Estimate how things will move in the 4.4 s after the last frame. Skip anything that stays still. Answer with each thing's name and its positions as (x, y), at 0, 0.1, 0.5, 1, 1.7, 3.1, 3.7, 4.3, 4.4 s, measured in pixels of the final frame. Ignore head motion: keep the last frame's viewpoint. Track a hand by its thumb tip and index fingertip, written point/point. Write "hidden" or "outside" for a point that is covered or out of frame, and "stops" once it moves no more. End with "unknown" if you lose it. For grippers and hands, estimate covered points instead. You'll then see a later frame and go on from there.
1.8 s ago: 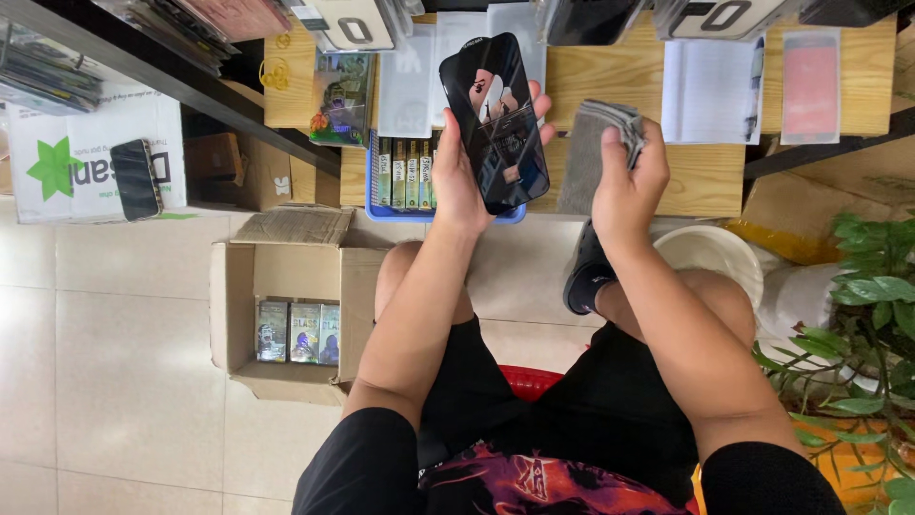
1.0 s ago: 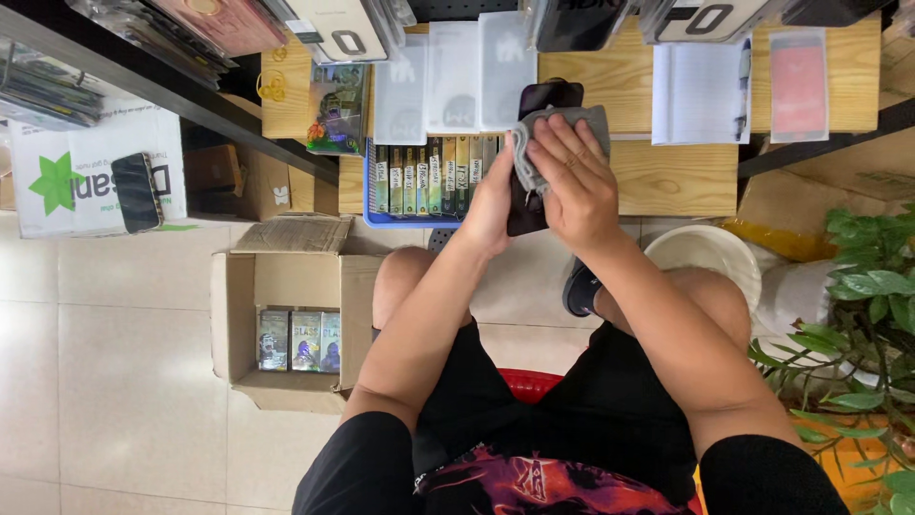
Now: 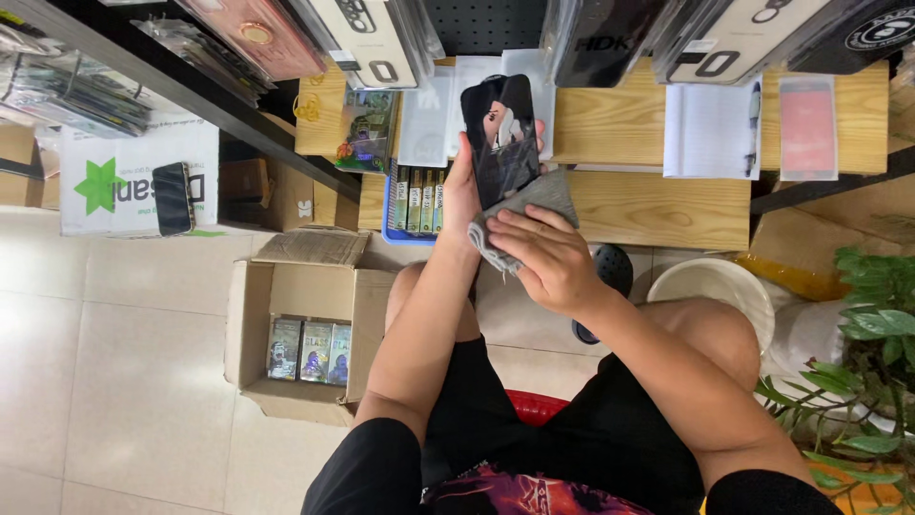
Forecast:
black screen protector with gorilla print: (503, 147) (488, 144) (498, 154) (523, 160) (523, 162) (557, 154) (602, 208) (548, 189) (540, 180)
gray cleaning cloth: (525, 219) (521, 230) (604, 188) (632, 172) (632, 178) (618, 209) (651, 235) (633, 191) (631, 174)
left hand: (464, 132)/(509, 110) (445, 122)/(504, 101) (446, 124)/(532, 124) (481, 132)/(542, 117) (480, 136)/(544, 123) (574, 183)/(530, 118) (540, 170)/(566, 180) (506, 157)/(596, 181) (499, 151)/(583, 168)
right hand: (507, 250)/(485, 236) (510, 257)/(489, 245) (637, 161)/(631, 150) (666, 145)/(661, 142) (661, 125)/(649, 153) (593, 174)/(609, 117) (676, 184)/(635, 108) (650, 133)/(641, 99) (657, 141)/(663, 87)

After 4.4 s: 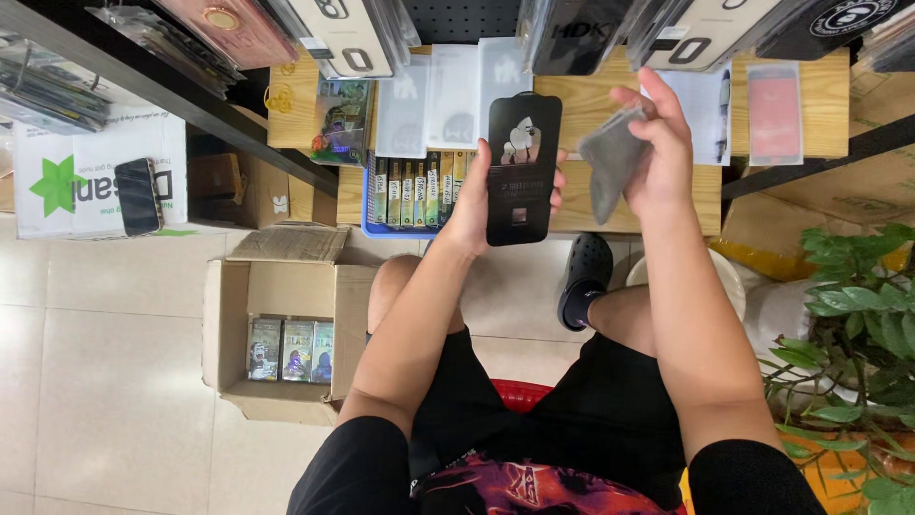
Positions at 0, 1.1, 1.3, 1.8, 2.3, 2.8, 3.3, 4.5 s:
black screen protector with gorilla print: (522, 169) (535, 186) (531, 194) (496, 149) (521, 157) (491, 153) (533, 171) (550, 187)
gray cleaning cloth: (610, 162) (566, 127) (558, 132) (510, 189) (564, 166) (531, 187) (572, 157) (583, 146)
left hand: (480, 140)/(563, 155) (551, 143)/(560, 162) (535, 152)/(561, 146) (452, 136)/(521, 125) (487, 135)/(534, 137) (449, 129)/(512, 126) (521, 134)/(537, 144) (543, 158)/(567, 164)
right hand: (635, 128)/(639, 75) (573, 136)/(568, 114) (548, 161)/(542, 129) (494, 217)/(472, 198) (558, 151)/(574, 143) (521, 176)/(548, 171) (567, 144)/(594, 138) (598, 125)/(603, 130)

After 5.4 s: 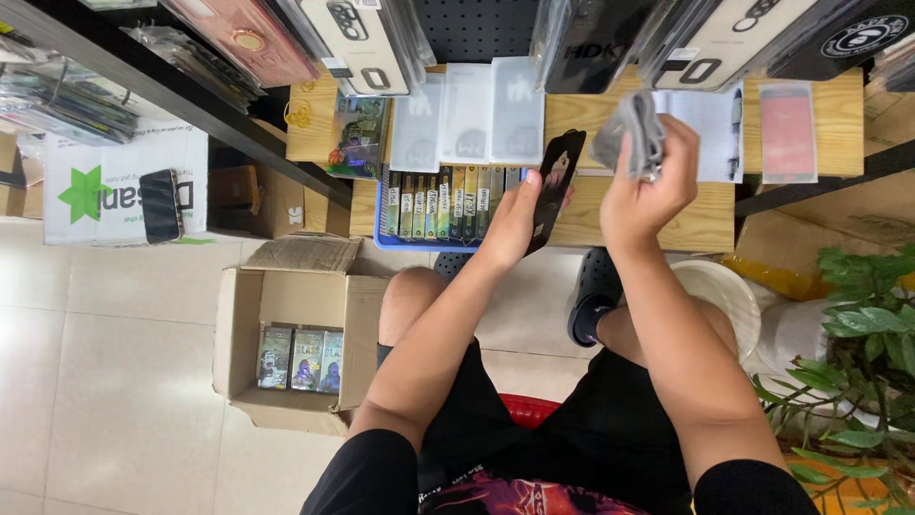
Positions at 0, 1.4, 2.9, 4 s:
black screen protector with gorilla print: (553, 192) (501, 165) (497, 162) (508, 172)
gray cleaning cloth: (629, 136) (587, 171) (514, 214) (592, 177)
left hand: (533, 170)/(569, 182) (464, 137)/(534, 136) (455, 140)/(523, 137) (471, 140)/(549, 151)
right hand: (633, 125)/(643, 125) (611, 160)/(608, 149) (500, 246)/(478, 226) (627, 154)/(622, 152)

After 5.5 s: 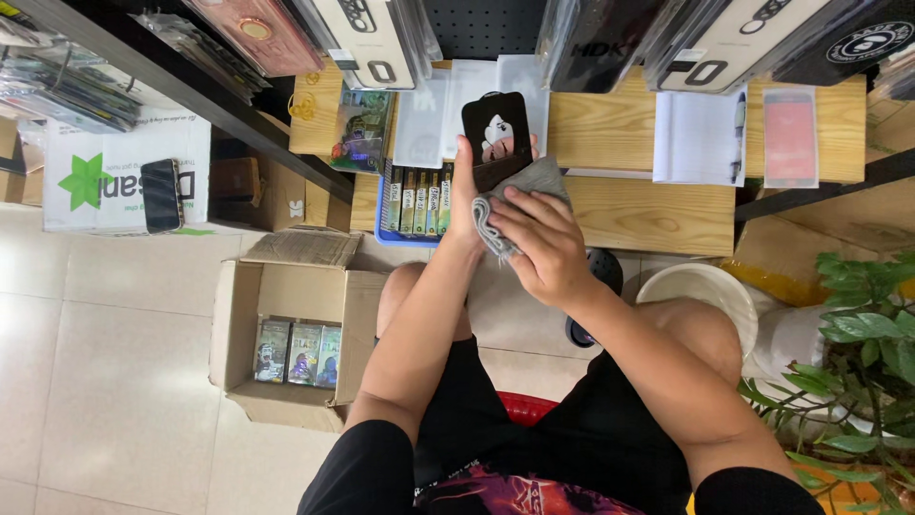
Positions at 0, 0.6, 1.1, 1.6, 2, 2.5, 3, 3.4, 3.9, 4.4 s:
black screen protector with gorilla print: (502, 162) (482, 156) (509, 170) (557, 242) (546, 192) (478, 153) (487, 168) (499, 173) (512, 173) (522, 177)
gray cleaning cloth: (520, 205) (558, 220) (546, 210) (575, 166) (550, 173) (499, 246) (596, 133) stops
left hand: (458, 139)/(531, 136) (435, 128)/(519, 121) (468, 146)/(542, 136) (569, 174)/(577, 164) (528, 138)/(554, 147) (430, 120)/(516, 120) (439, 134)/(529, 139) (452, 134)/(548, 152) (464, 134)/(553, 154) (477, 135)/(563, 159)
right hand: (505, 239)/(487, 218) (588, 189)/(575, 190) (549, 188)/(562, 188) (575, 152)/(592, 153) (556, 165)/(561, 163) (519, 247)/(504, 229) (608, 127)/(644, 94) (573, 147)/(586, 139) (619, 141)/(587, 150) (578, 162)/(568, 149)

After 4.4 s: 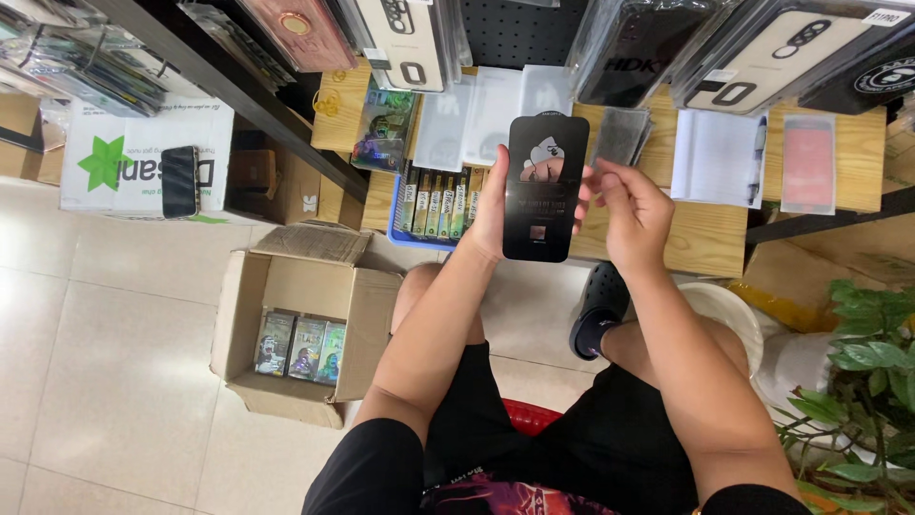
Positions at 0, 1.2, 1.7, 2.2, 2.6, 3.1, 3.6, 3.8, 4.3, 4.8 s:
black screen protector with gorilla print: (543, 187) (537, 185) (523, 175) (538, 185) (543, 190) (556, 179) (614, 174) (624, 173) (622, 178) (629, 174)
translucent white sleeve: (492, 116) (492, 116) (492, 116) (492, 116) (492, 116) (492, 116) (492, 116) (492, 116) (496, 117) (499, 135)
left hand: (501, 144)/(584, 172) (494, 142)/(582, 166) (475, 139)/(570, 153) (493, 147)/(586, 172) (501, 145)/(593, 177) (556, 159)/(572, 162) (493, 137)/(506, 141) (486, 139)/(491, 142) (479, 145)/(471, 169) (474, 163)/(476, 167)
right hand: (599, 176)/(590, 163) (575, 207)/(578, 180) unknown

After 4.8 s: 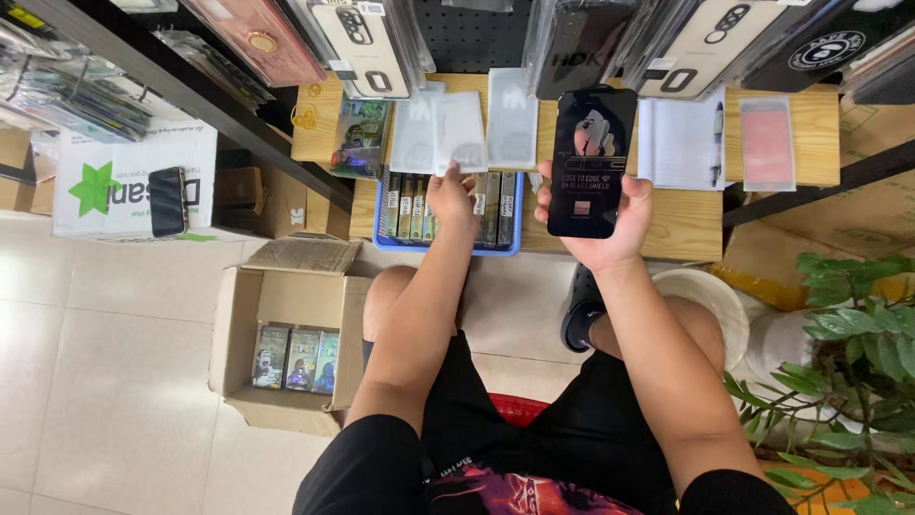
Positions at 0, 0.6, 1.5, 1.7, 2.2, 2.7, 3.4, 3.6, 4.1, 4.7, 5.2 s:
black screen protector with gorilla print: (590, 163) (608, 154) (672, 138) (667, 146) (603, 173) (595, 174) (595, 173) (596, 174) (592, 175) (592, 178) (586, 180)
translucent white sleeve: (460, 132) (500, 147) (547, 186) (550, 192) (538, 181) stops
left hand: (453, 166)/(456, 170) (470, 184)/(450, 172) (531, 198)/(526, 195) (534, 205)/(528, 202) (526, 192)/(523, 189) (528, 198)/(529, 194) (527, 195)/(526, 195) (526, 192)/(523, 191) stops
right hand: (634, 179)/(575, 147) (644, 174)/(587, 142) (730, 148)/(642, 117) (722, 156)/(655, 114) (630, 183)/(597, 141) (613, 183)/(587, 141) (614, 181)/(587, 143) (616, 183)/(590, 141) (610, 190)/(591, 138) stops

